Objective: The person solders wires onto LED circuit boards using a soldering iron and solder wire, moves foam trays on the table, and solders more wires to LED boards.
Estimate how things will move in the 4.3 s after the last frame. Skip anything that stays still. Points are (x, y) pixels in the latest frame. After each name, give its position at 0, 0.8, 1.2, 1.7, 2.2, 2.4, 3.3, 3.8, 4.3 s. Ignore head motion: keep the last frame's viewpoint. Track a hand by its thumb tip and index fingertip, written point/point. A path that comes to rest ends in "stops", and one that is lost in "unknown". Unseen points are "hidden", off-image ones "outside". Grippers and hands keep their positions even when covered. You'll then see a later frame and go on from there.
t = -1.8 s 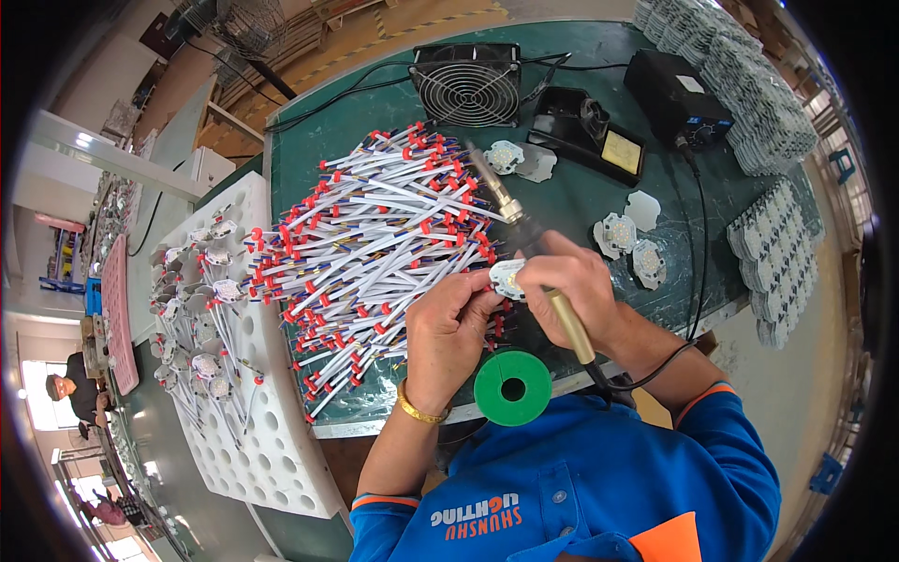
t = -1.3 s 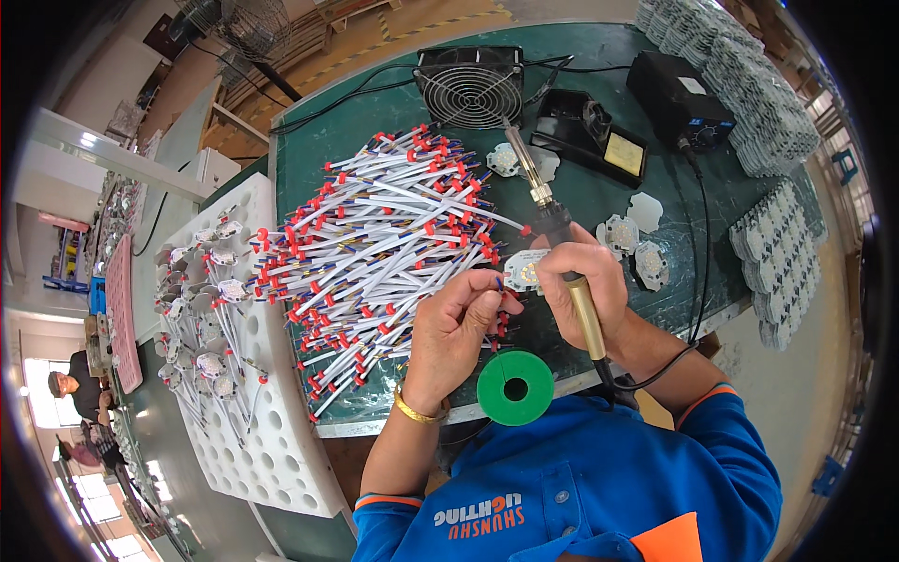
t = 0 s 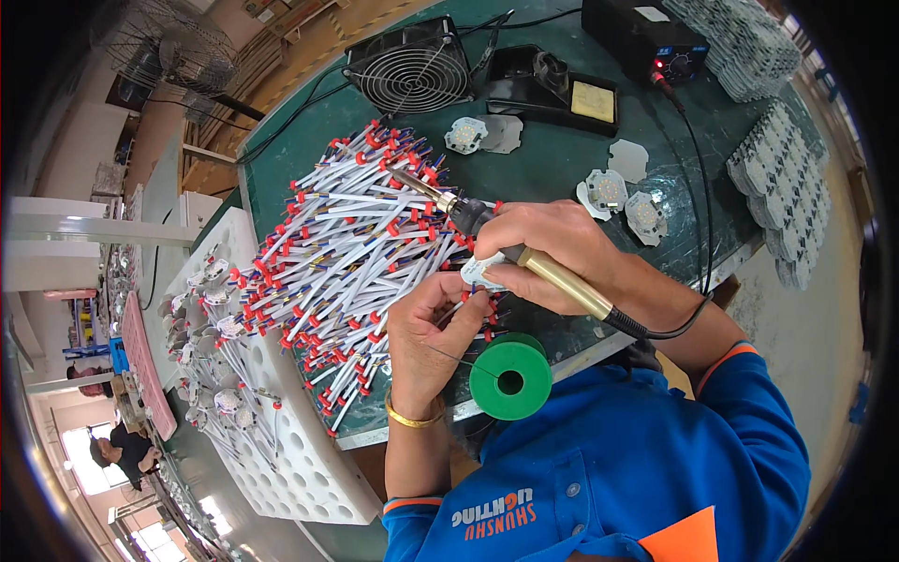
soldering iron with gold handle: (513, 250) (547, 232) (624, 307) (605, 363) (600, 363) (602, 360) (589, 354) (594, 320) (556, 242)
white LED circuit board: (485, 271) (436, 266) (416, 275) (421, 286) (425, 289) (424, 287) (419, 277) (418, 264) (469, 270)
white wire with red ends: (465, 296) (421, 307) (407, 323) (409, 337) (412, 339) (410, 337) (405, 329) hidden hidden
left hand: (483, 294)/(482, 284) (439, 301)/(431, 284) (426, 317)/(418, 317) (429, 329)/(417, 315) (430, 330)/(417, 311) unknown
right hand: (495, 274)/(489, 252) (519, 280)/(518, 246) (661, 420)/(612, 331) (622, 389)/(601, 396) (609, 379)/(587, 402) (608, 375)/(587, 398) (594, 358)/(574, 381) (616, 342)/(597, 345) (548, 300)/(544, 274)

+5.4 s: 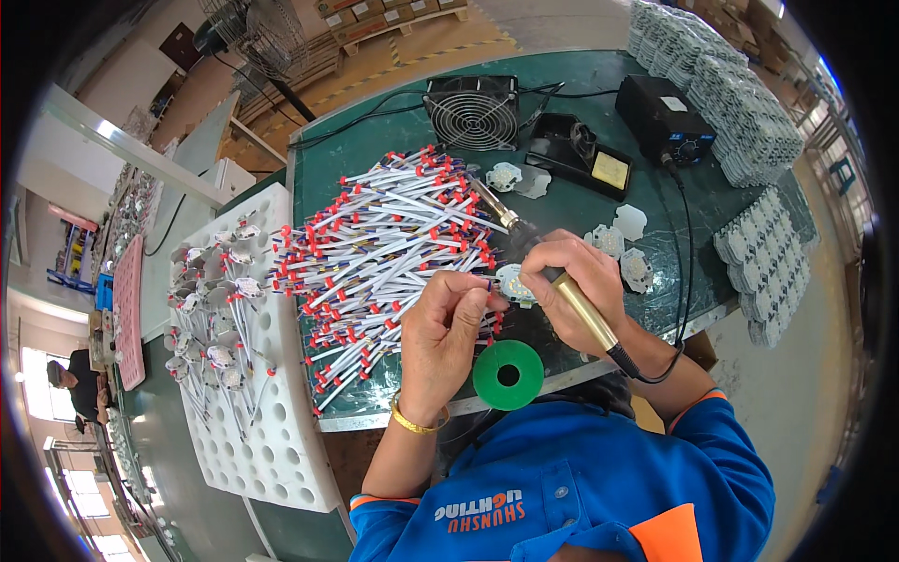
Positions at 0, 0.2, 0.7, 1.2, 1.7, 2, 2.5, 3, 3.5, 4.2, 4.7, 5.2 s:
soldering iron with gold handle: (549, 266) (547, 269) (539, 271) (546, 272) (543, 277) (544, 275) (618, 316) (606, 344) (598, 342) (594, 307) (559, 283) (555, 289)
white LED circuit board: (517, 284) (516, 287) (511, 288) (514, 294) (512, 299) (513, 297) (499, 304) (502, 299) (508, 299) (510, 297) (530, 302) (522, 314)
white wire with red ends: (487, 285) (467, 302) (474, 305) hidden hidden hidden (430, 329) (434, 325) (436, 326) (479, 312) (504, 304) (469, 303)
left hand: (485, 293)/(485, 285) (486, 297)/(479, 284) (494, 307)/(491, 281) (493, 309)/(497, 289) (492, 306)/(498, 292) (496, 304)/(499, 293) (469, 315)/(471, 301) (473, 313)/(474, 301) (476, 315)/(479, 305) (480, 298)/(486, 294) (504, 308)/(503, 298) (503, 306)/(510, 316)
right hand: (527, 277)/(533, 265) (526, 279)/(533, 266) (522, 284)/(526, 272) (523, 290)/(533, 276) (523, 291)/(532, 280) (522, 294)/(532, 281) (635, 386)/(616, 335) (617, 362)/(604, 375) (609, 359)/(597, 374) (603, 333)/(595, 318) (538, 299)/(545, 283) (527, 308)/(536, 287)

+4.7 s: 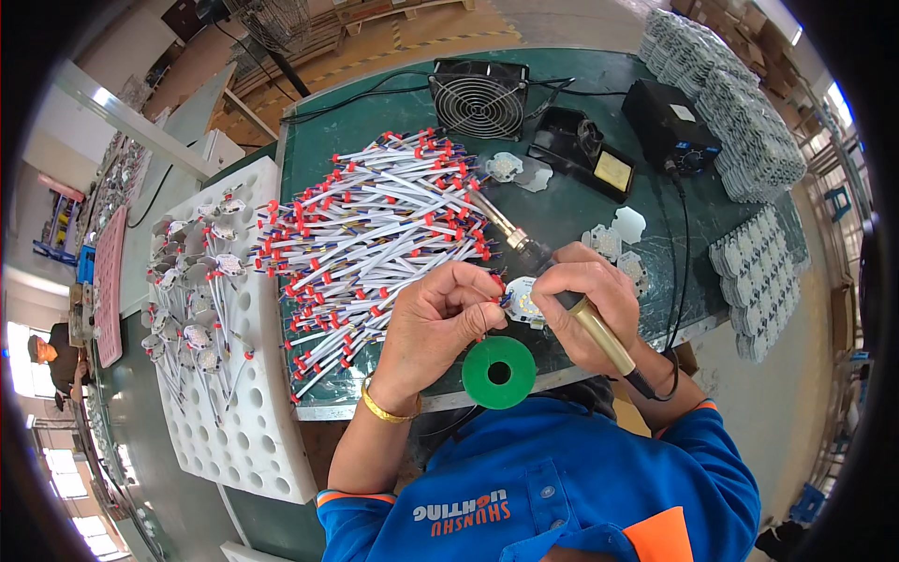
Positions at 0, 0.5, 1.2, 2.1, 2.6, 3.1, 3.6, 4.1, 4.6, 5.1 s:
soldering iron with gold handle: (559, 284) (553, 289) (604, 239) (616, 261) (567, 259) (566, 239) (575, 231) (575, 233) (568, 243) (568, 242)
white LED circuit board: (527, 301) (517, 312) (400, 265) (507, 271) (433, 248) (421, 247) (436, 254) (430, 262) stops
white LED circuit board: (605, 242) (605, 242) hidden (562, 281) (531, 280) (516, 264) (532, 247) (533, 247) (526, 259) (530, 257)
white wire with red ends: (499, 301) (462, 297) (417, 292) (478, 280) (453, 278) (443, 275) (460, 288) stops
white wire with red ends: hidden hidden hidden hidden (469, 324) (469, 284) (486, 303) (487, 308) (490, 298) (491, 293)
left hand: (500, 305)/(498, 294) (498, 303)/(503, 313) (448, 287)/(459, 277) (495, 289)/(485, 275) (492, 273)/(500, 264) (488, 269)/(482, 252) (496, 278)/(515, 274) (494, 278)/(508, 271) (503, 289)/(505, 277) (509, 294)/(502, 281)
right hand: (535, 298)/(546, 282) (524, 306)/(535, 285) (601, 260)/(599, 241) (585, 285)/(599, 278) (546, 289)/(552, 286) (530, 271)/(544, 249) (538, 252)/(562, 231) (537, 252)/(560, 231) (533, 261)/(553, 248) (539, 259)/(553, 238)

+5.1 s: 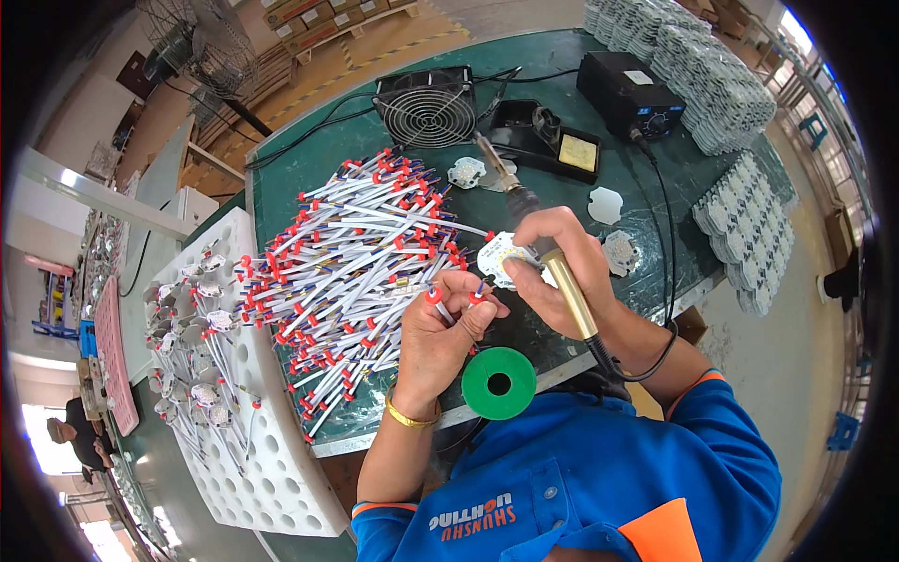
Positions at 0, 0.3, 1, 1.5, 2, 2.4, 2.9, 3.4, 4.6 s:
soldering iron with gold handle: (541, 239) (537, 244) (525, 256) (520, 258) (611, 285) (601, 358) (592, 355) (578, 339) (534, 280)
white LED circuit board: (407, 285) (413, 289) (419, 298) (424, 298) (368, 322) (368, 330) (368, 332) (365, 322) (401, 300)
white LED circuit board: (506, 260) (503, 264) (497, 277) (494, 283) (452, 283) (455, 285) (456, 287) (446, 278) (497, 295)
white wire with red ends: (442, 311) (443, 310) (448, 317) (450, 318) (409, 340) (413, 348) (414, 350) (408, 339) (433, 324)
left hand: (492, 301)/(484, 289) (482, 295)/(492, 288) (496, 303)/(497, 302) (496, 307)/(496, 298) (453, 318)/(454, 297) (459, 323)/(460, 307) (462, 326)/(457, 307) (450, 318)/(452, 300) (475, 310)/(480, 286)
right hand: (515, 262)/(524, 238) (512, 268)/(520, 242) (513, 280)/(510, 256) (513, 287)/(505, 260) (604, 352)/(587, 306) (608, 375)/(593, 390) (603, 371)/(585, 388) (593, 350)/(579, 354) (504, 300)/(517, 287)

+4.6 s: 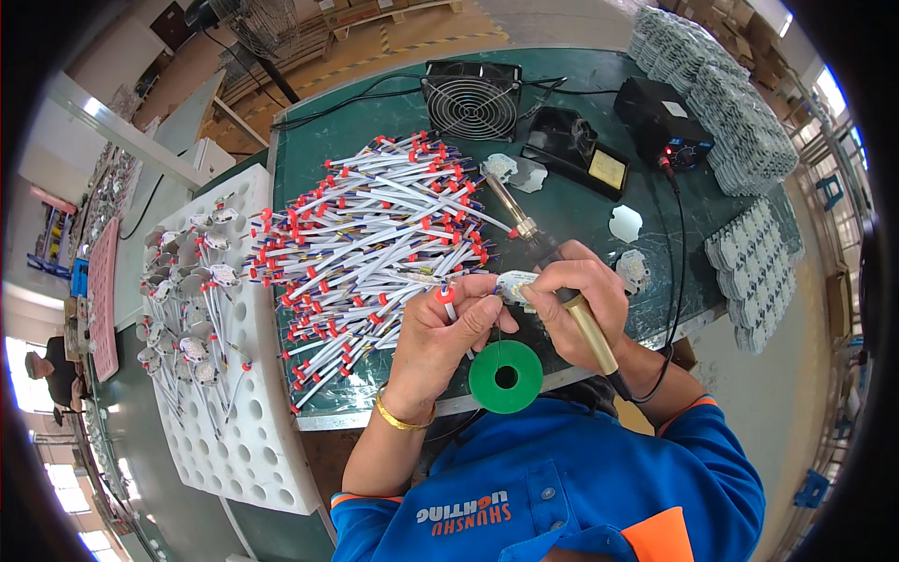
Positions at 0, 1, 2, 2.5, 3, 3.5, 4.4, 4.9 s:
soldering iron with gold handle: (558, 278) (552, 275) (610, 358) (598, 341) (577, 280) (574, 289) (597, 244) (580, 260)
white LED circuit board: (421, 278) (420, 273) (412, 284) (414, 275) (425, 266) (413, 281) (374, 273) (386, 310)
white LED circuit board: (518, 288) (515, 291) (522, 310) (518, 299) (522, 302) (534, 315) (387, 265) (395, 293)
white wire with red ends: (449, 308) (447, 305) (434, 320) (435, 311) (446, 299) (442, 313) (375, 299) hidden
left hand: (494, 300)/(501, 277) (495, 296)/(497, 290) (491, 318)/(493, 321) (487, 310)/(490, 311) (491, 301)/(498, 307) (499, 312)/(502, 304) (358, 312)/(417, 299) (442, 298)/(441, 288)
right hand: (525, 294)/(542, 283) (523, 296)/(535, 283) (614, 378)/(602, 386) (603, 358)/(592, 361) (563, 317)/(564, 291) (543, 307)/(552, 284) (573, 267)/(581, 248) (577, 282)/(573, 266)

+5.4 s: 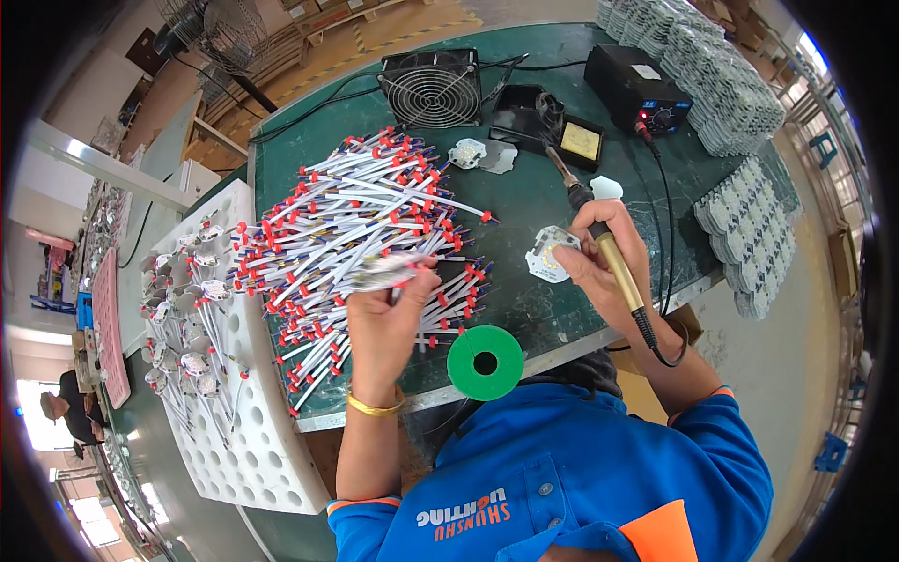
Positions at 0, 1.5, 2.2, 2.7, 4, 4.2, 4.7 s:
soldering iron with gold handle: (596, 228) (532, 211) (521, 221) (515, 231) (588, 326) (587, 357) (578, 366)
white LED circuit board: (379, 278) (374, 264) (373, 299) (382, 295) (344, 336) stops
white LED circuit board: (389, 263) (416, 240) (400, 251) (413, 248) (376, 285) stops
white LED circuit board: (553, 254) (487, 232) (480, 245) (481, 251) (453, 280) stops
white wire with red ends: hidden (408, 285) (411, 299) hidden (384, 340) stops
white wire with red ends: hidden (427, 271) (422, 283) (426, 285) (398, 319) stops
white wire with red ends: (426, 302) (455, 286) (461, 278) (464, 285) (436, 311) stops
left hand: (426, 272)/(425, 266) (463, 278)/(466, 261) (463, 281)/(451, 261) (470, 284)/(456, 273) (446, 315)/(429, 309) stops
right hand: (559, 251)/(578, 229) (492, 247)/(514, 212) (495, 261)/(503, 216) (496, 270)/(493, 226) (632, 433)/(580, 345) (604, 400)/(581, 380) (592, 380)/(565, 394)

